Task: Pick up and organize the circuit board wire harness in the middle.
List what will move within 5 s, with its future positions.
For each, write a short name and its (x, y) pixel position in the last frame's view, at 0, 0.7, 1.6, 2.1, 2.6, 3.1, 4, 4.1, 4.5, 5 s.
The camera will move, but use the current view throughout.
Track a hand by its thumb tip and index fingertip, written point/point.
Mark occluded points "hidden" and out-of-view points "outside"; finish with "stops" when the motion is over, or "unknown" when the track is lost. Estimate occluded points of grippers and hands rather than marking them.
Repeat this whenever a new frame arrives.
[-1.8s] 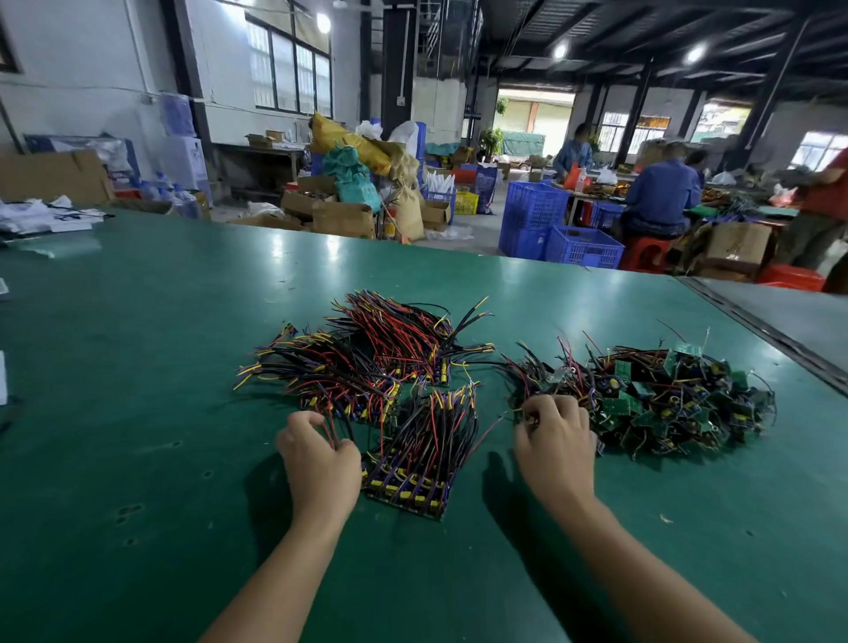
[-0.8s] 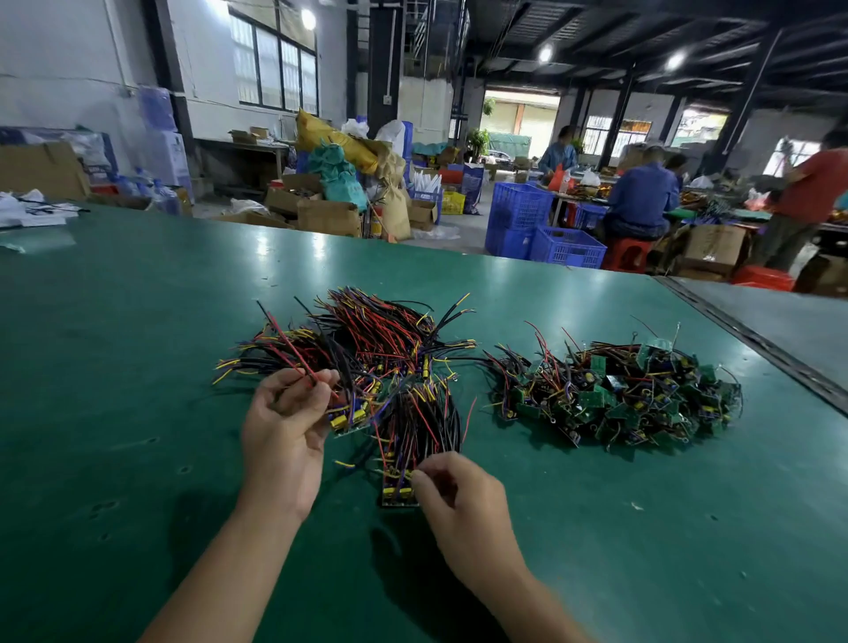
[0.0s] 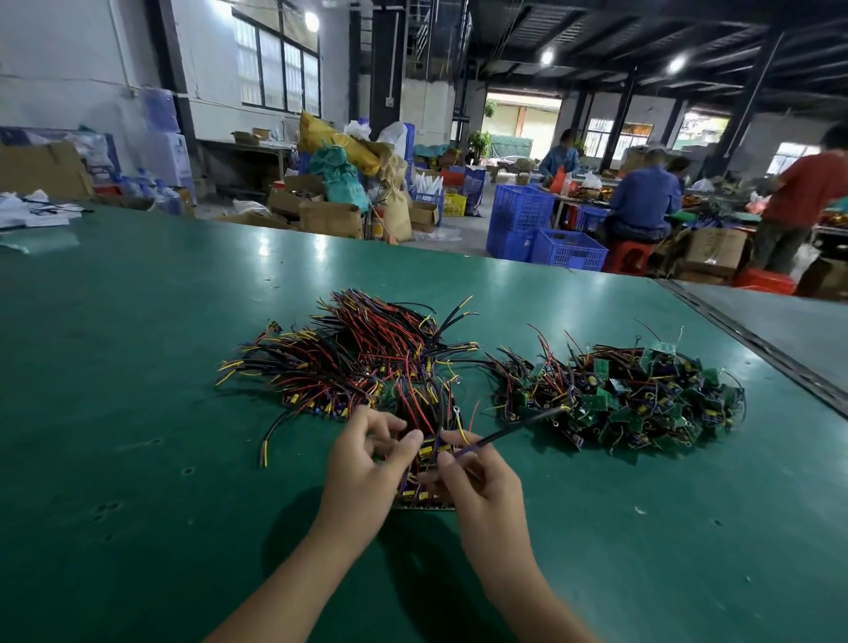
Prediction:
small circuit board wire harness: (435, 453) (438, 451) (446, 459) (440, 472) (439, 474) (439, 463) (449, 471) (456, 468) (434, 464) (422, 477)
left hand: (419, 432)/(392, 435) (425, 455)/(432, 450) (439, 455)/(440, 451) (437, 473)/(444, 470) (432, 469)/(443, 466) (421, 444)/(420, 444) (436, 452)/(445, 461) (453, 451)/(442, 449) (472, 476)/(448, 446) (438, 461)/(426, 429)
right hand: (442, 458)/(440, 459) (433, 463)/(428, 441) (440, 468)/(441, 462) (440, 484)/(441, 472) (452, 474)/(443, 474) (452, 471)/(446, 453) (449, 471)/(453, 461) (446, 476)/(445, 459) (425, 506)/(434, 419) (404, 508)/(429, 432)

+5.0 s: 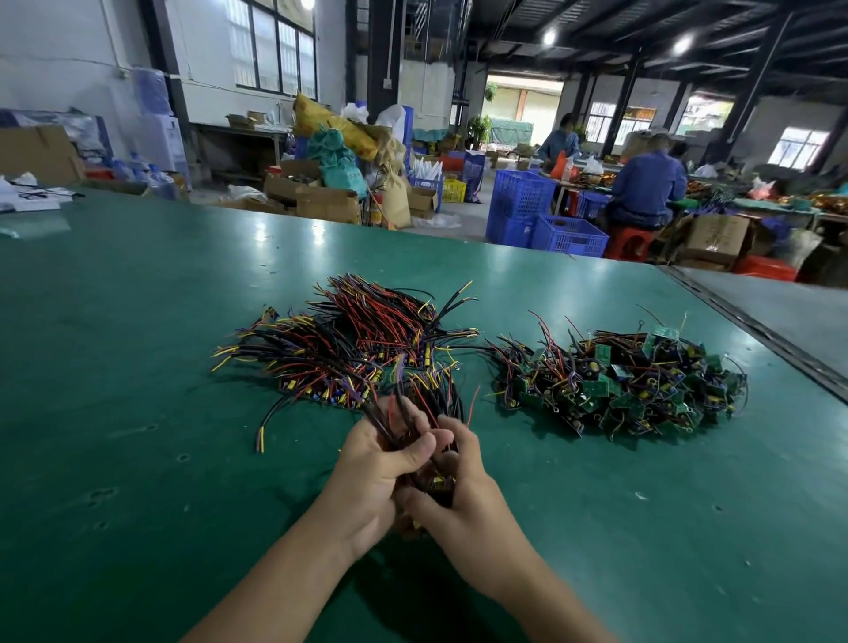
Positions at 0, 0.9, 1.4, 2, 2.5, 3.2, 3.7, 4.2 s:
small circuit board wire harness: (421, 464) (416, 475) (383, 467) (559, 320) (528, 370) (507, 359) hidden hidden
circuit board panel with wires: (435, 398) (435, 398) (435, 398) (435, 398) (435, 398) (435, 398) (421, 443) (450, 438)
left hand: (438, 447)/(425, 415) (416, 420)/(399, 419) (289, 374)/(321, 411) (356, 382)/(372, 378) (378, 395)/(388, 388) (393, 427)/(390, 423) (376, 439)/(378, 430) (396, 438)/(395, 432)
right hand: (402, 495)/(428, 418) (404, 516)/(404, 513) (397, 488)/(388, 460) (541, 324)/(547, 299) (522, 370)/(543, 372) (489, 390)/(487, 378) (433, 462)/(462, 455) (460, 446)/(478, 450)

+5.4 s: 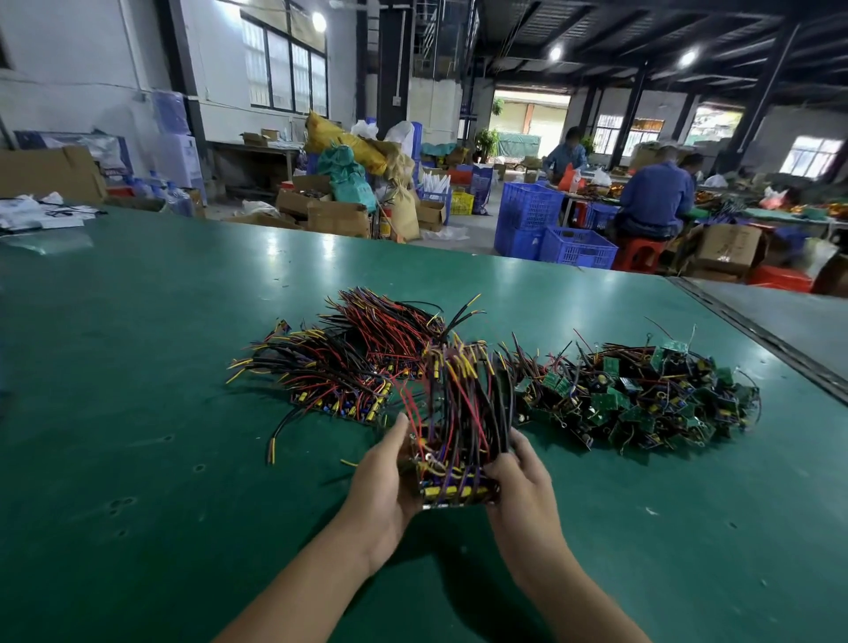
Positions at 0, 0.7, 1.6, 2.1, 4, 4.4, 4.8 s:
circuit board panel with wires: (458, 437) (472, 423) (432, 434) (429, 439) (421, 441) (417, 450) (413, 450)
left hand: (412, 414)/(447, 432) (425, 423)/(437, 414) (398, 418)/(421, 425) (410, 431)/(422, 428) (392, 420)/(418, 436) unknown
right hand: (485, 471)/(472, 435) (506, 437)/(464, 414) (465, 469)/(453, 493) (467, 456)/(467, 432) (418, 448)/(449, 484) (426, 453)/(438, 467) (448, 442)/(445, 473)

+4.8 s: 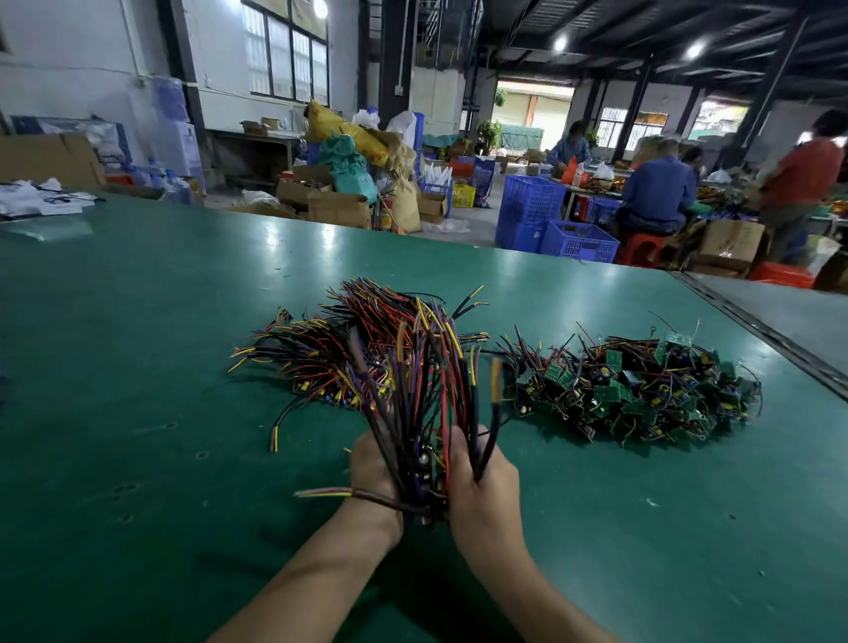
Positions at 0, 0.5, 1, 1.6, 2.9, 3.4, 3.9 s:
circuit board panel with wires: (421, 437) (389, 429) (364, 429) stops
circuit board strip with wires: hidden (483, 431) (507, 425) (508, 426) (423, 437) (420, 448) (423, 453)
right hand: (453, 431)/(449, 462) (499, 415)/(451, 423) (504, 422)/(484, 421) (495, 428)/(481, 435) (471, 441)/(460, 474) (474, 430)/(459, 498) (484, 430)/(504, 495)

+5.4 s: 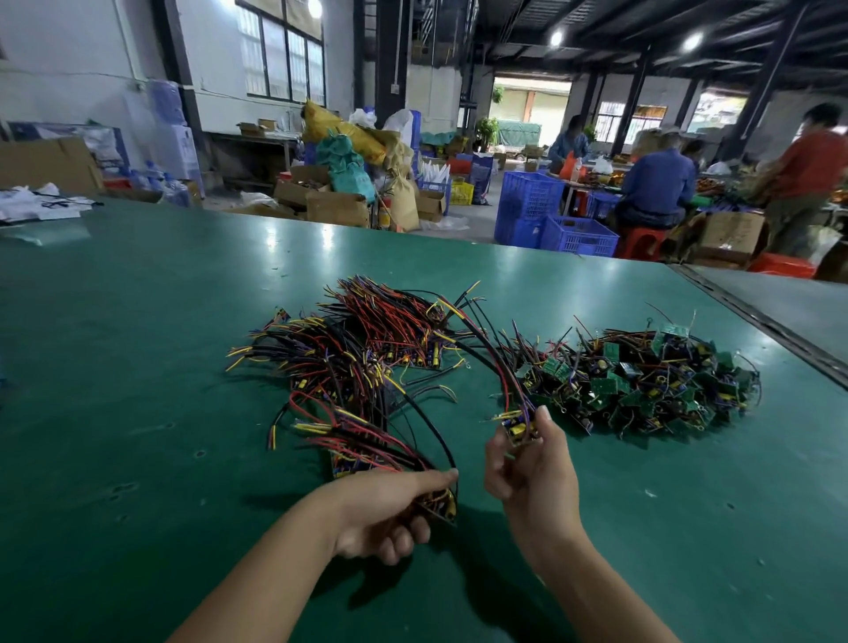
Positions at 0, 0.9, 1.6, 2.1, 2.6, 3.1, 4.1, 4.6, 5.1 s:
circuit board strip with wires: (400, 471) (434, 476) hidden hidden hidden hidden hidden hidden hidden
small circuit board wire harness: (514, 416) (510, 419) (465, 426) (455, 435) (458, 437) (452, 440) (449, 447) stops
left hand: (459, 474)/(446, 497) (459, 448)/(441, 518) (468, 436)/(462, 455) (451, 435)/(435, 433) (441, 438)/(442, 434) (461, 432)/(445, 452) (455, 446)/(453, 440) (453, 459)/(462, 447) (451, 457)/(461, 443)
right hand: (534, 409)/(506, 448) (526, 414)/(491, 449) (482, 432)/(447, 458) (440, 451)/(461, 477) (479, 433)/(475, 440) (475, 431)/(468, 437) (455, 443)/(457, 443) (453, 451)/(447, 449) (459, 449)/(448, 458)

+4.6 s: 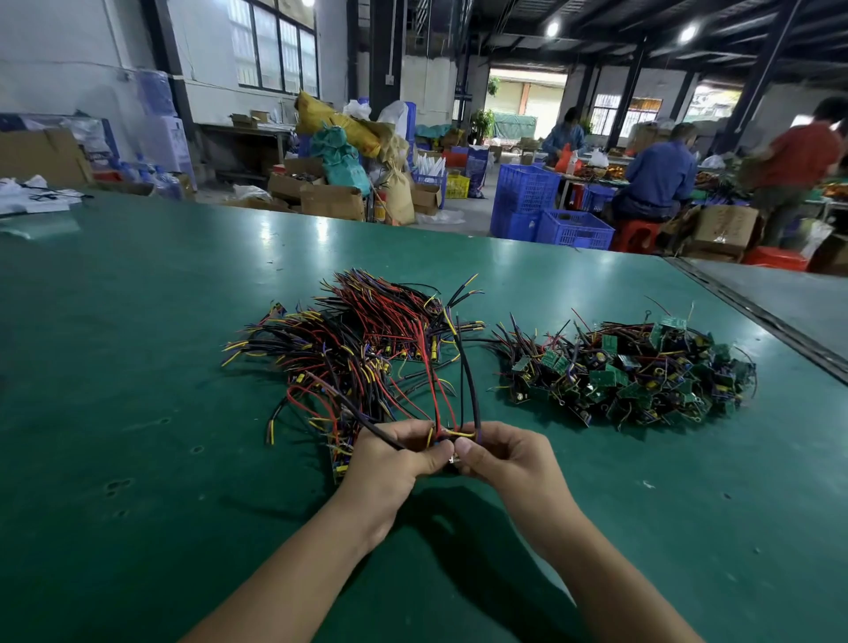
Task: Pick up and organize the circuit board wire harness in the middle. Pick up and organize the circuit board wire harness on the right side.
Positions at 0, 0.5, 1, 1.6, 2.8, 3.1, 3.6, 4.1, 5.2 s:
small circuit board wire harness: (450, 440) (451, 441) (453, 436) (445, 443) (439, 428) (436, 439) (433, 440) (469, 415) (534, 362)
left hand: (454, 452)/(462, 440) (452, 450)/(462, 436) (443, 442)/(455, 436) (450, 423)/(439, 437) (457, 424)/(457, 416) (437, 417)/(440, 413) (418, 400)/(416, 403) (419, 401)/(424, 400) (464, 453)/(469, 401)
right hand: (454, 444)/(448, 442) (459, 443)/(448, 451) (469, 438)/(452, 439) (460, 441)/(455, 436) (433, 454)/(430, 436) (446, 465)/(433, 461) (454, 433)/(429, 432) (475, 419)/(466, 407) (525, 360)/(542, 338)

